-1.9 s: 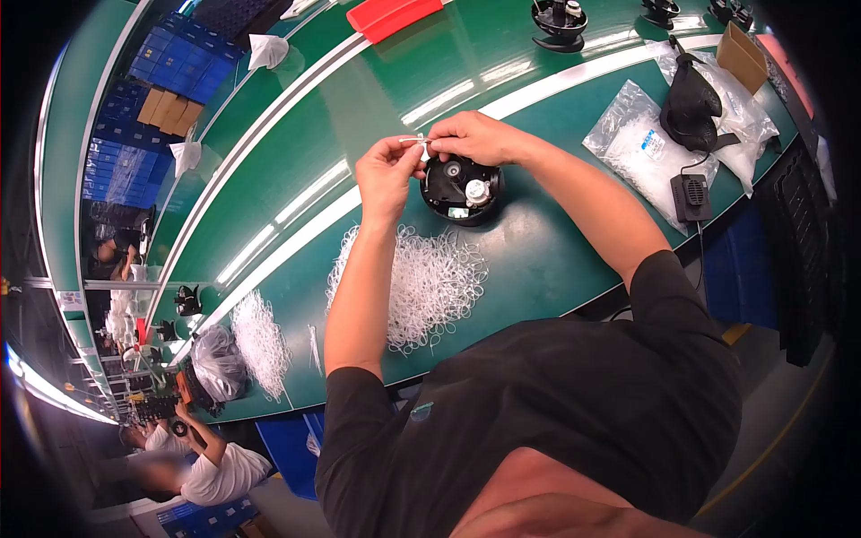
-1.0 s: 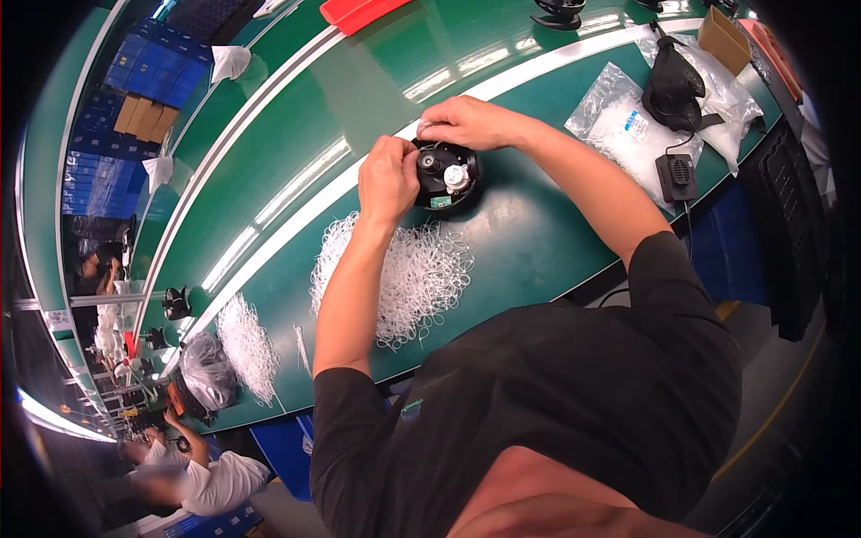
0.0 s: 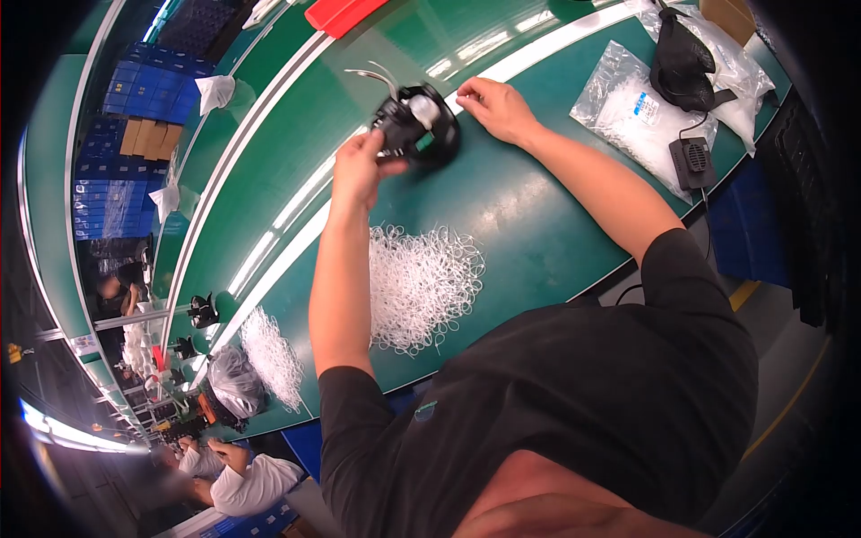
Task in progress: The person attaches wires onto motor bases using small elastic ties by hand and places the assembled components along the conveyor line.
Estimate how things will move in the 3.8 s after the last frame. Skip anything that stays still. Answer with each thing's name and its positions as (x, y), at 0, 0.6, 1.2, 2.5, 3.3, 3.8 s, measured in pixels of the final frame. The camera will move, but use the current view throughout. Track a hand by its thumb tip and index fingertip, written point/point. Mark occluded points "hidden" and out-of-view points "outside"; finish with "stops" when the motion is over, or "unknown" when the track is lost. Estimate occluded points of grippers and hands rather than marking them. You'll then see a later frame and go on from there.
black motor base with wires: (417, 128) (313, 143) stops
small white plastic tie: hidden hidden hidden (273, 369) (331, 325) (328, 327)
left hand: (377, 133)/(388, 136) (303, 175)/(307, 171) (311, 361)/(310, 362) (276, 373)/(276, 370) (329, 328)/(323, 327) (330, 328)/(326, 325)
right hand: (461, 101)/(464, 97) (459, 100)/(462, 98) (456, 104)/(462, 100) (415, 101)/(412, 90) (336, 324)/(333, 314) (336, 325)/(330, 324)

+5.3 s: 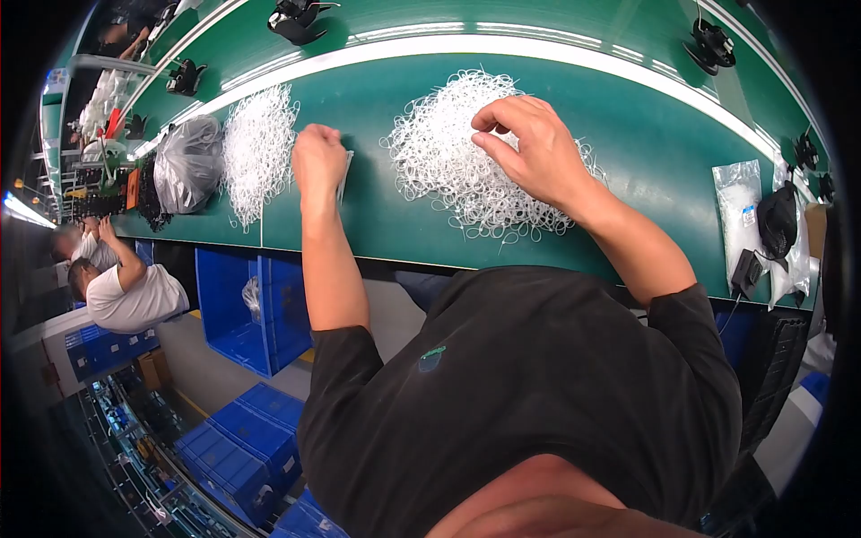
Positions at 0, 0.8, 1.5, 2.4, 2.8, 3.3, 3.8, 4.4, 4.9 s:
small white plastic tie: hidden hidden hidden hidden hidden hidden hidden (424, 149) (441, 134)
left hand: (332, 130)/(326, 133) (445, 135)/(444, 129) (431, 131)/(429, 127) (437, 137)/(432, 133) (452, 152)/(449, 149) (321, 172)/(315, 174) (323, 168)/(318, 170) (391, 134)/(394, 127) (428, 136)/(429, 130)
right hand: (483, 134)/(487, 126) (467, 124)/(470, 110) (463, 141)/(462, 136) (462, 144)/(462, 138) (458, 145)/(460, 137) (476, 131)/(481, 124) (472, 137)/(477, 129) (436, 162)/(433, 146) (459, 133)/(456, 126)

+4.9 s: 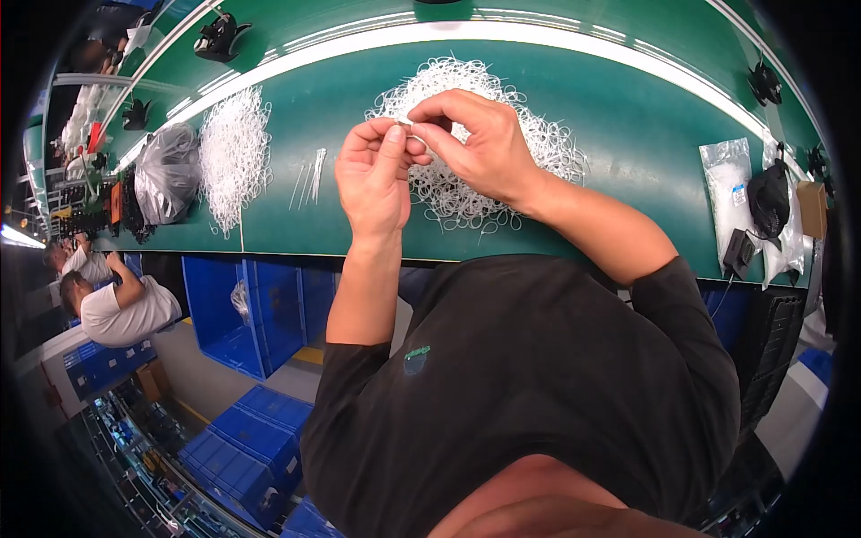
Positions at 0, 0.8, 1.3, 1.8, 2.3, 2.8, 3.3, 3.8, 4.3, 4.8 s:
small white plastic tie: hidden hidden hidden hidden (389, 139) hidden hidden hidden (430, 108) (432, 100)
left hand: (393, 129)/(394, 124) (409, 137)/(407, 128) (297, 160)/(291, 161) (293, 163)/(290, 164) (358, 127)/(365, 123) (370, 125)/(369, 123) (378, 136)/(376, 135) (395, 130)/(390, 129) (419, 95)/(410, 89) (420, 103)/(413, 97)
right hand: (423, 124)/(420, 118) (425, 127)/(424, 122) (444, 100)/(445, 89) (438, 115)/(440, 106) (399, 150)/(394, 132) (495, 76)/(497, 71) (451, 90)/(445, 83) (445, 90)/(445, 85) (438, 110)/(437, 112) (450, 104)/(447, 89)

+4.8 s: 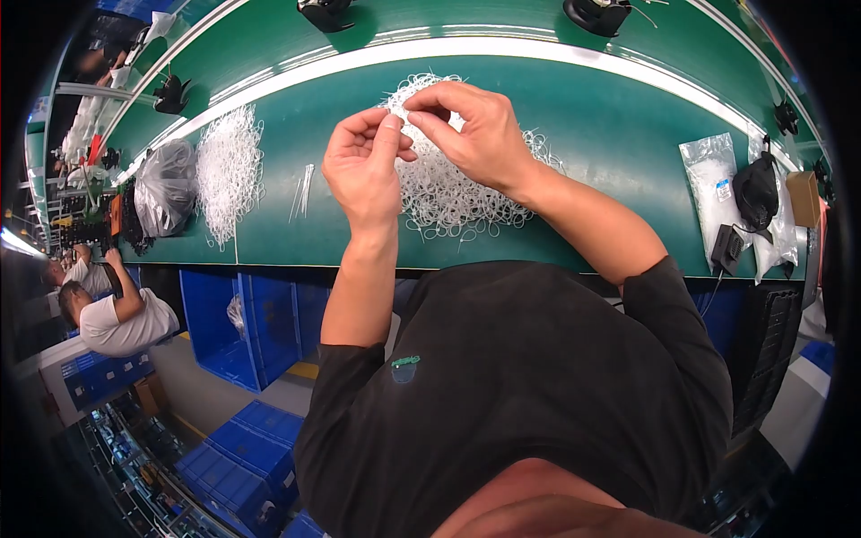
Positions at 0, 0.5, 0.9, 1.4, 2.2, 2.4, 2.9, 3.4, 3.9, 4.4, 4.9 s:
black motor base with wires: (327, 11) (327, 11) (327, 11) (327, 11) (327, 11) (327, 11) (327, 11) (327, 11) (327, 11) outside (395, 18)
small white plastic tie: hidden hidden hidden hidden (409, 129) (449, 101) (487, 86) (495, 89) (515, 89) (459, 90) (450, 125)
left hand: (392, 118)/(386, 112) (406, 129)/(405, 122) (293, 175)/(286, 175) (295, 176)/(290, 175) (370, 108)/(371, 100) (428, 95)/(430, 85) (467, 83)/(469, 78) (477, 83)/(474, 77) (508, 98)/(517, 74) (453, 89)/(453, 85) (442, 130)/(436, 116)
right hand: (418, 117)/(415, 103) (413, 121)/(413, 112) (431, 109)/(432, 99) (422, 122)/(426, 113) (418, 146)/(412, 124) (467, 110)/(463, 100) (514, 96)/(505, 87) (519, 98)/(509, 91) (527, 97)/(540, 83) outside (417, 40)/(412, 29)

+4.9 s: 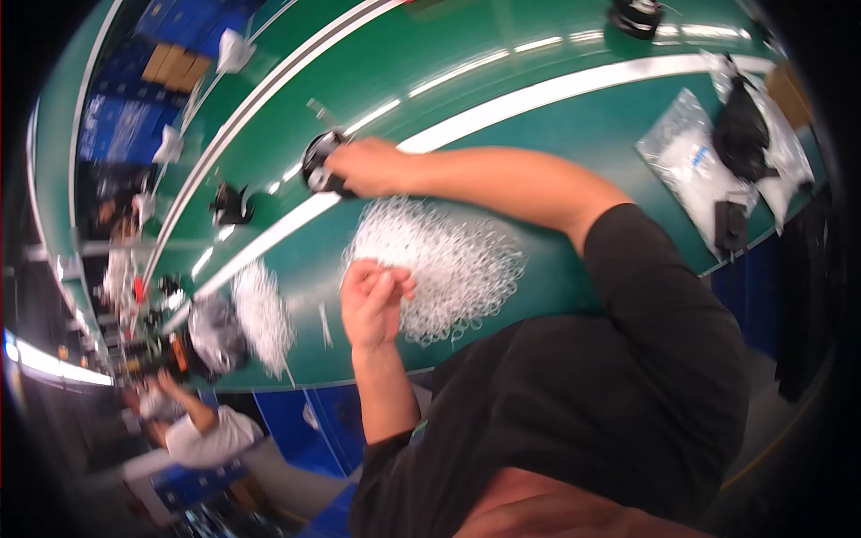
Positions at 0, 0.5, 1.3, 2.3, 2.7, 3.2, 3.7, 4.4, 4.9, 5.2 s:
black motor base with wires: (636, 16) (659, 11) (562, 53) (568, 183) (559, 172) (559, 172) (559, 172) (559, 172) (549, 165) (536, 74)
small white plastic tie: (390, 269) (371, 293) (398, 222) (454, 139) (473, 112) (501, 112) (523, 125) (525, 130) hidden hidden
left hand: (385, 277)/(377, 266) (364, 298)/(358, 290) (388, 232)/(403, 220) (531, 175)/(516, 158) (469, 120)/(468, 114) (498, 114)/(491, 105) (524, 130)/(516, 130) (519, 138)/(514, 138) (467, 139)/(449, 131) (287, 158)/(286, 167)
right hand: (348, 184)/(340, 175) outside (596, 80)/(589, 64) (520, 130)/(515, 131) (510, 116)/(510, 128) (512, 120)/(515, 132) (520, 117)/(518, 120) (533, 144)/(533, 133) (543, 121)/(539, 101) (549, 45)/(554, 44)

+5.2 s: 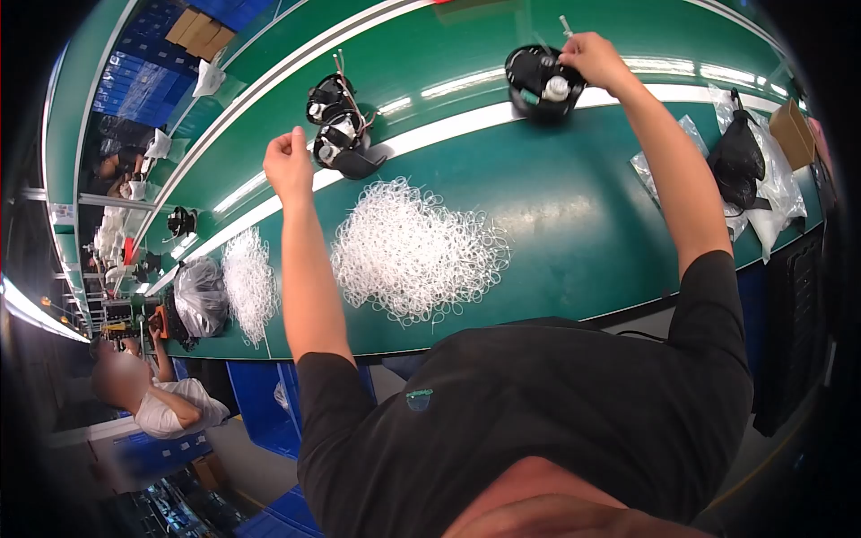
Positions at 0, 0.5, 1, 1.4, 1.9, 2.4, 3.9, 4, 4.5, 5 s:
black motor base with wires: (543, 83) (575, 52) stops
black motor base with wires: (331, 101) (335, 90) (429, 19) (546, 135) (544, 154) stops
small white plastic tie: hidden hidden hidden hidden hidden (488, 224) (501, 112) (508, 113) (506, 108) (514, 113)
left hand: (300, 128)/(298, 137) (327, 102)/(330, 100) (382, 52)/(388, 33) (485, 133)/(492, 120) (488, 155)/(476, 158) (485, 221)/(479, 213) (498, 115)/(493, 107) (508, 118)/(502, 110) (511, 116)/(505, 115) (503, 126)/(503, 122)
right hand: (560, 58)/(565, 58) (609, 28)/(621, 22) (488, 44)/(494, 24) (548, 85)/(542, 84) (554, 90)/(542, 81) (549, 99)/(541, 99) (519, 117)/(514, 110) (518, 118)/(514, 111) (520, 109)/(514, 103) (539, 92)/(534, 102)

